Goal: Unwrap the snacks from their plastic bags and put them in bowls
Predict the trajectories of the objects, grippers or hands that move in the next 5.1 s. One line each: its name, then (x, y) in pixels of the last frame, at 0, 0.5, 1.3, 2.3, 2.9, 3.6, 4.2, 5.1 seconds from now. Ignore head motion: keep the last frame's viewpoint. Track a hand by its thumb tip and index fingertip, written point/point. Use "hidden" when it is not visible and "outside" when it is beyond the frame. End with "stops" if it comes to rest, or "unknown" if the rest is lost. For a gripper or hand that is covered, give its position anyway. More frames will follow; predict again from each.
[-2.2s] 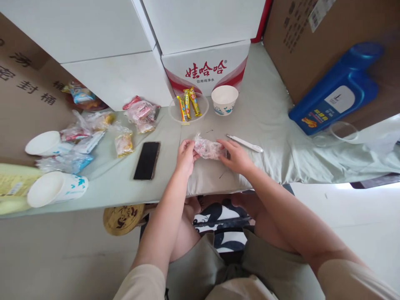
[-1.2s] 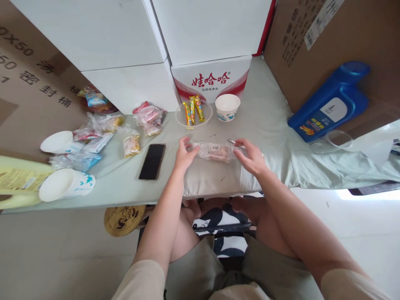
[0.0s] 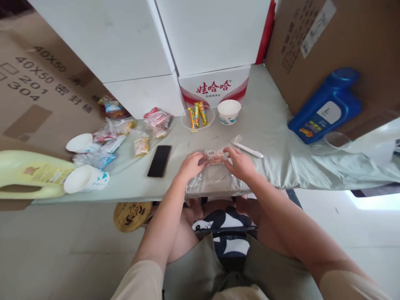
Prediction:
pale pink snack packet: (216, 158) (222, 157) (209, 116) (206, 119) stops
clear plastic bag: (211, 169) (209, 168) (208, 169) (208, 173) (217, 171) (234, 185) (231, 181) (212, 167)
left hand: (205, 163)/(205, 160) (194, 150)/(195, 153) (197, 152)/(199, 155) (192, 150)/(191, 147) (211, 184)/(216, 183) (213, 191)/(213, 195) (213, 191)/(212, 195) (204, 173)/(205, 178)
right hand: (224, 162)/(219, 152) (227, 155)/(222, 153) (201, 109)/(202, 106) (232, 191)/(223, 176) (239, 167)/(234, 165) (216, 165)/(211, 158) (204, 161)/(208, 158) (227, 207)/(218, 180)

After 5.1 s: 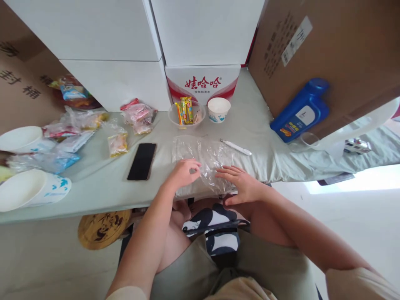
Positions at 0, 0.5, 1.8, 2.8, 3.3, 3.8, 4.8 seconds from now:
clear plastic bag: (208, 164) (216, 158) (210, 164) (217, 176) (216, 165) (217, 157) (213, 156)
left hand: (199, 170)/(199, 176) (200, 182)/(200, 157) (184, 153)/(182, 151) (194, 163)/(199, 152) (199, 147)/(205, 150) (205, 156)/(207, 153) (208, 159)/(205, 152)
right hand: (224, 204)/(214, 177) (240, 153)/(240, 157) (236, 160)/(239, 152) (234, 182)/(228, 163) (219, 160)/(221, 160) (225, 154)/(222, 154) (221, 154)/(222, 146)

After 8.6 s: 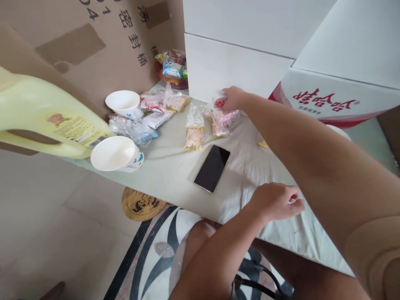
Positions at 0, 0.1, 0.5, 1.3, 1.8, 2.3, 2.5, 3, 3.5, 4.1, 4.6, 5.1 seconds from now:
red and white snack packet: (221, 103) (223, 101) (283, 103) (310, 192) (285, 178) (285, 179) (276, 173) (280, 185) (282, 191) (288, 196) (299, 194) (311, 201)
clear plastic bag: (220, 101) (223, 99) (283, 101) (309, 193) (284, 179) (285, 180) (276, 173) (279, 184) (278, 187) (280, 188) (296, 195) (304, 197)
white utility knife: (328, 197) (328, 197) (328, 197) (328, 197) (322, 190) (297, 193) (300, 196) (331, 197) stops
left hand: (303, 205)/(293, 207) (305, 206)/(297, 208) (294, 193)/(293, 195) (327, 211)/(317, 186) (298, 188)/(284, 163) (291, 193)/(282, 161) (284, 186)/(276, 158) (291, 178)/(283, 176) (285, 173)/(272, 170) (266, 175)/(263, 164) (275, 178)/(277, 171) (288, 185)/(289, 187)
right hand: (222, 110)/(219, 98) (226, 111)/(225, 99) (277, 114)/(280, 109) (335, 207)/(337, 187) (341, 202)/(341, 193) (322, 205)/(306, 202) (325, 208)/(310, 205) (329, 207)/(322, 193) (309, 209)/(302, 194) (319, 214)/(316, 214) (354, 209)/(331, 201) (357, 218)/(341, 213)

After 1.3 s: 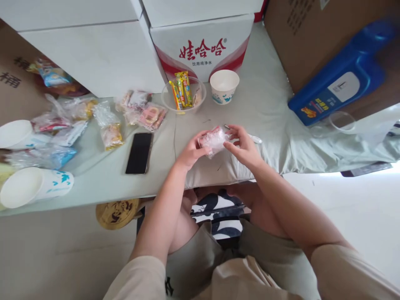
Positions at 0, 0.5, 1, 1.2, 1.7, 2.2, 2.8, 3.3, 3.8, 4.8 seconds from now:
red and white snack packet: (212, 140) (201, 137) (201, 138) (193, 137) (195, 146) (199, 150) (204, 151) (212, 146) (214, 148) (209, 155)
clear plastic bag: (213, 141) (202, 138) (202, 139) (193, 137) (195, 146) (196, 149) (196, 149) (212, 148) (212, 150) (209, 175)
white utility knife: (250, 137) (240, 132) (219, 145) (225, 145) (242, 134) stops
left hand: (214, 150)/(213, 133) (204, 141)/(193, 126) (205, 147)/(189, 125) (198, 145)/(184, 125) (193, 137)/(191, 137) (187, 135)/(184, 137) (179, 143)/(174, 135) (188, 142)/(187, 136) (186, 144)/(189, 145) (193, 162)/(194, 158)
right hand: (222, 143)/(227, 127) (240, 136)/(241, 129) (218, 146)/(215, 149) (226, 147)/(222, 149) (228, 145)/(225, 136) (217, 153)/(210, 144) (222, 154)/(219, 155) (239, 138)/(231, 139) (235, 143)/(231, 145) (223, 158)/(218, 151)

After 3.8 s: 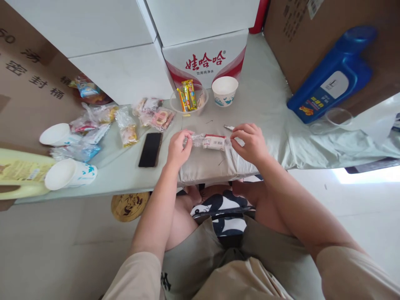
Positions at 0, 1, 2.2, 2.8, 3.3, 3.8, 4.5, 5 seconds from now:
red and white snack packet: (213, 142) (210, 150) (242, 121) (190, 97) (193, 101) stops
clear plastic bag: (209, 142) (208, 166) (216, 153) (209, 155) (216, 149) (226, 144) (209, 144) (209, 144)
left hand: (189, 140)/(191, 141) (196, 156)/(197, 153) (186, 139)/(189, 140) (185, 141)/(190, 142) (192, 140)/(195, 131) (214, 168)/(216, 154) (191, 157)/(188, 147) (183, 150)/(177, 152)
right hand: (232, 138)/(229, 141) (222, 152)/(218, 147) (235, 132)/(231, 116) (186, 96)/(188, 92) (227, 170)/(221, 157) (220, 168)/(214, 162) (234, 161)/(232, 164) (243, 151)/(244, 152)

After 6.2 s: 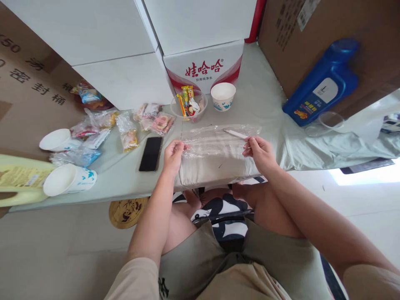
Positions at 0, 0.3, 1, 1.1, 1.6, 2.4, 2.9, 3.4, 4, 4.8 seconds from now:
clear plastic bag: (217, 142) (216, 145) (213, 161) (213, 161) (213, 166) (213, 159) (211, 154) (213, 163) (210, 154) (210, 157)
left hand: (185, 141)/(183, 146) (187, 139)/(186, 145) (187, 156)/(186, 147) (186, 159)/(186, 155) (189, 155)/(190, 145) (174, 141)/(184, 142) (203, 152)/(204, 150) (196, 144)/(197, 152) (203, 158)/(202, 151) (200, 151)/(197, 155)
right hand: (249, 135)/(244, 142) (244, 134)/(242, 141) (244, 151)/(241, 147) (245, 152)/(242, 146) (243, 168)/(233, 148) (212, 154)/(216, 157) (220, 154)/(212, 147) (231, 149)/(222, 149) (220, 147)/(218, 139) (220, 148)/(222, 148)

